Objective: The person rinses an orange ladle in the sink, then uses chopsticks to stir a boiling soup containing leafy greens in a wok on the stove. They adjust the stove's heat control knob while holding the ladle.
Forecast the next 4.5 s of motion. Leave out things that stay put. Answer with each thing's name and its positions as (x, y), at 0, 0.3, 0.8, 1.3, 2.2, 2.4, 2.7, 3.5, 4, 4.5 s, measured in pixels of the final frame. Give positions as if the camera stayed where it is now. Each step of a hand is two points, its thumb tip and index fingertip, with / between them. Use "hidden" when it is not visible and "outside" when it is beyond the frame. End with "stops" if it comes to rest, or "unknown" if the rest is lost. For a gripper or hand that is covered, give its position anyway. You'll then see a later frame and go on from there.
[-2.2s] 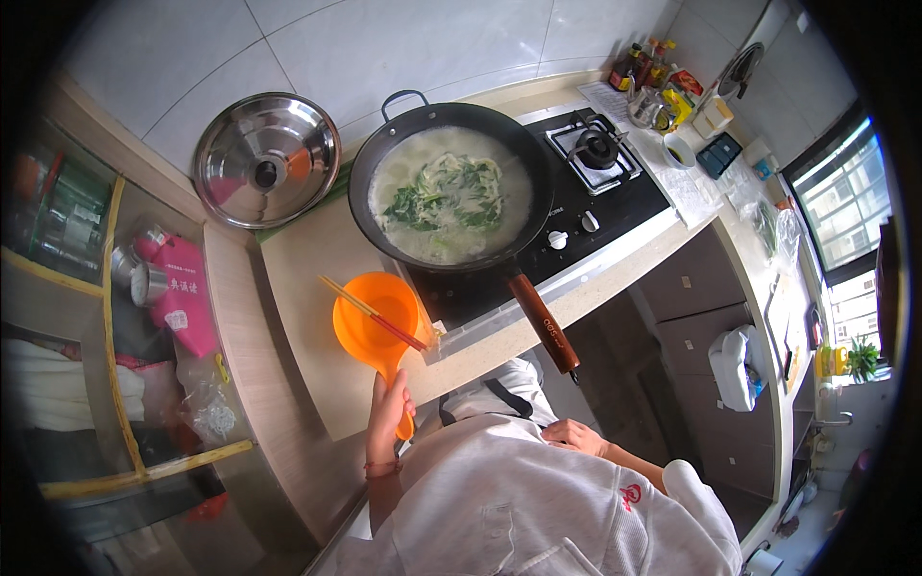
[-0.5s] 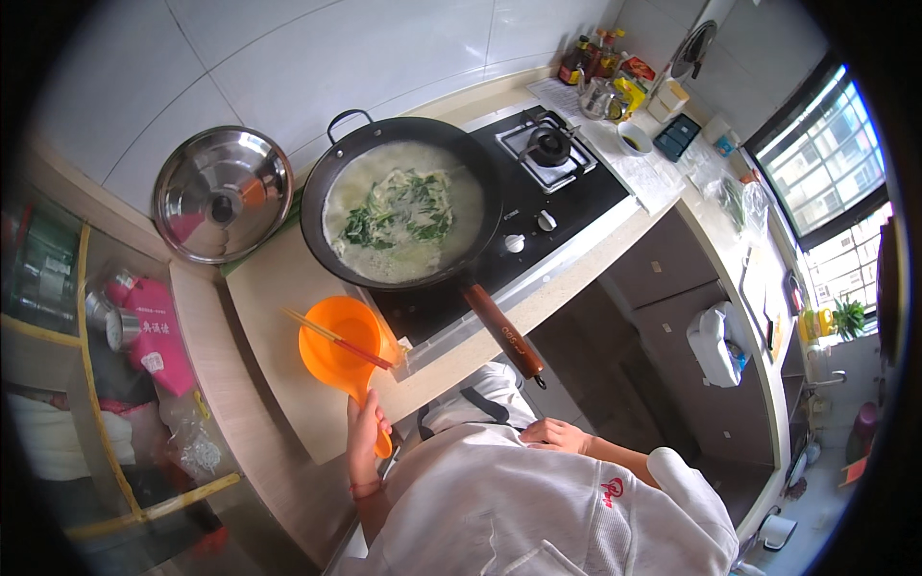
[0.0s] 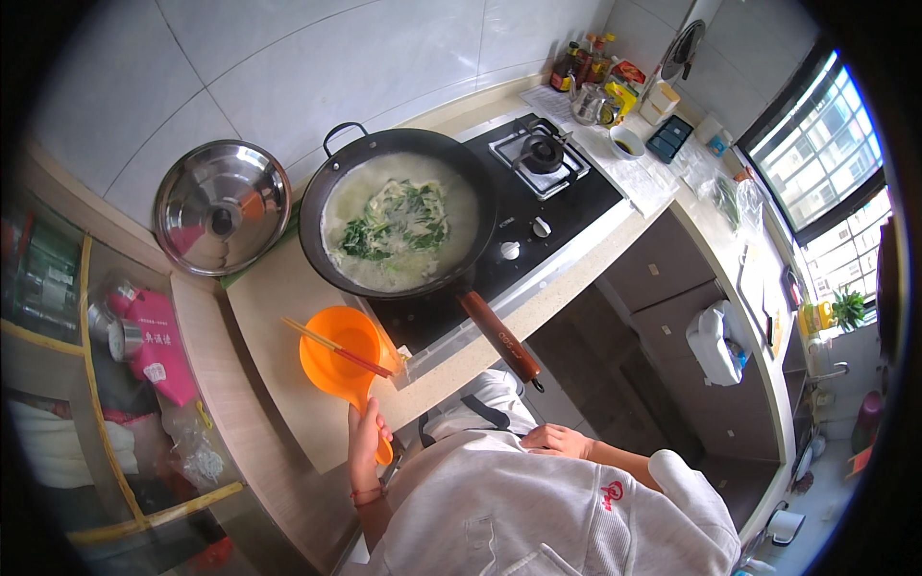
pair of red and tan chopsticks: (337, 348) (337, 348) (337, 348) (337, 348) (337, 348) (337, 348) (331, 349) (438, 175) (434, 235) (418, 252)

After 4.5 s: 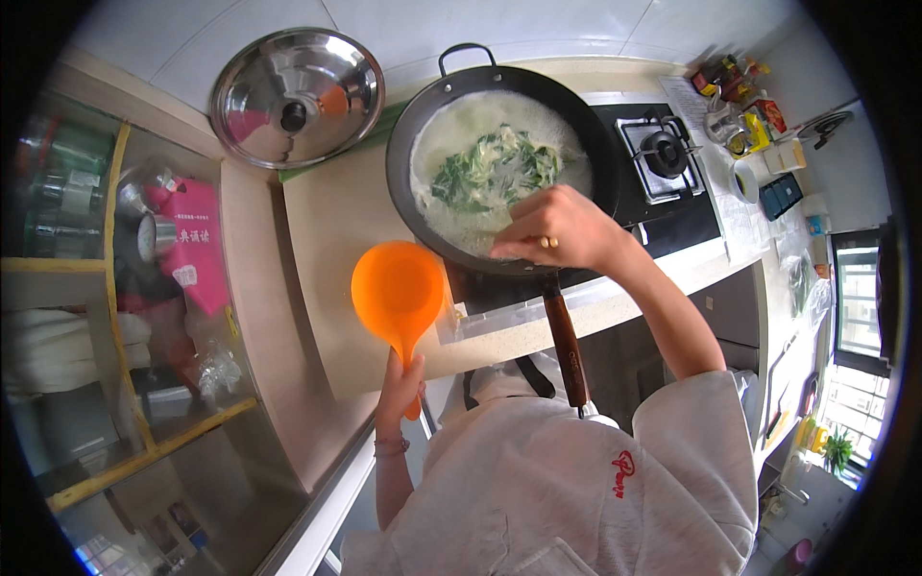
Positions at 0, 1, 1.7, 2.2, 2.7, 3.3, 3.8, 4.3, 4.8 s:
pair of red and tan chopsticks: (526, 242) (598, 155) (521, 201) (527, 142) (575, 198) (536, 169) (583, 166) (517, 167) (518, 133)
right hand: (501, 252)/(511, 243) (579, 140)/(590, 145) (511, 207)/(519, 206) (520, 146)/(527, 144) (573, 203)/(573, 198) (528, 150)/(541, 166) (581, 140)/(588, 156) (551, 122)/(538, 150) (579, 107)/(562, 124)

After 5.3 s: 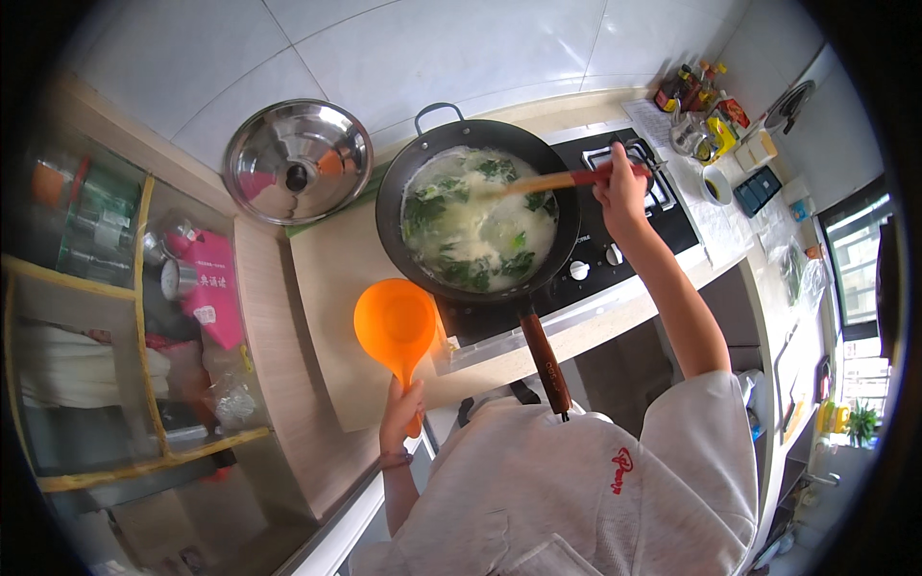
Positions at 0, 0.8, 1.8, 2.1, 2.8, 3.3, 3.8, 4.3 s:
pair of red and tan chopsticks: (565, 180) (521, 184) (547, 244) (507, 282) (383, 323) (380, 331) (389, 336) (389, 336)
left hand: (421, 381)/(415, 367) (423, 378)/(417, 364) (423, 375)/(417, 360) (429, 370)/(421, 359) (376, 380)/(365, 368) (398, 356)/(379, 333) (466, 454)/(476, 423) (591, 496)/(598, 479)
right hand: (613, 144)/(602, 165) (512, 176)/(519, 182) (542, 224)/(556, 242) (514, 307)/(523, 319) (407, 356)/(398, 346) (411, 376)/(410, 367) outside unknown

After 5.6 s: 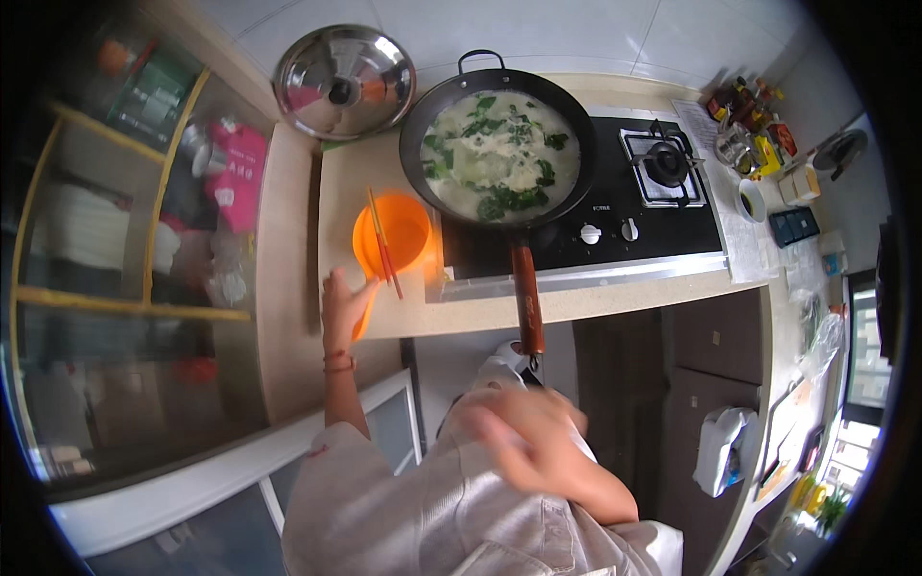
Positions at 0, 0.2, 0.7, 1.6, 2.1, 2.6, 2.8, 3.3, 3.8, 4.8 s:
orange plastic ladle: (390, 239) (392, 236) (308, 304) (411, 387) (551, 524) (347, 330) (332, 213) (357, 186) (351, 191) (351, 191)
pair of red and tan chopsticks: (383, 245) (377, 230) (386, 260) (393, 264) stops
left hand: (376, 280)/(349, 273) (383, 300)/(384, 294) (341, 351)/(342, 351) (410, 463)/(407, 459) (481, 573)/(489, 554) (337, 414)/(337, 410) (344, 263)/(342, 266) (359, 218)/(362, 228) (332, 345)/(329, 349) (319, 352)/(322, 332)
right hand: (466, 422)/(459, 410) (371, 268)/(365, 227) (396, 289)/(392, 254) (580, 483)/(579, 476) (553, 516)/(554, 508) (536, 495)/(537, 492) (529, 467)/(527, 464) (522, 436)/(525, 434) (572, 312)/(559, 327) (597, 238)/(592, 231)

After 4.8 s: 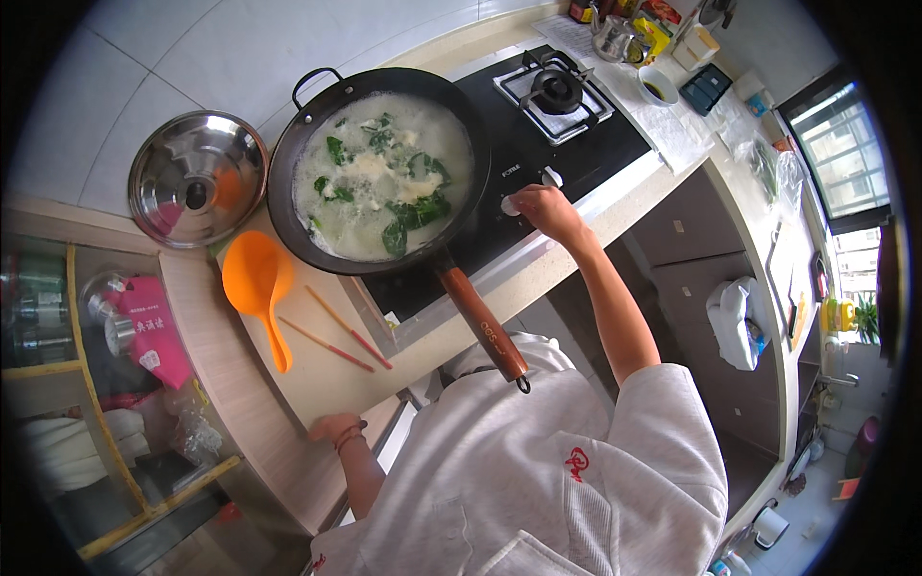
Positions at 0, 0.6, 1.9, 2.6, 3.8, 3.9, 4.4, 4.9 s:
left hand: (319, 436)/(311, 416) (334, 439)/(318, 420) (311, 414)/(321, 397) (316, 420)/(321, 401) (318, 428)/(316, 407) (318, 429)/(316, 408) (322, 434)/(315, 413) (331, 438)/(318, 420)

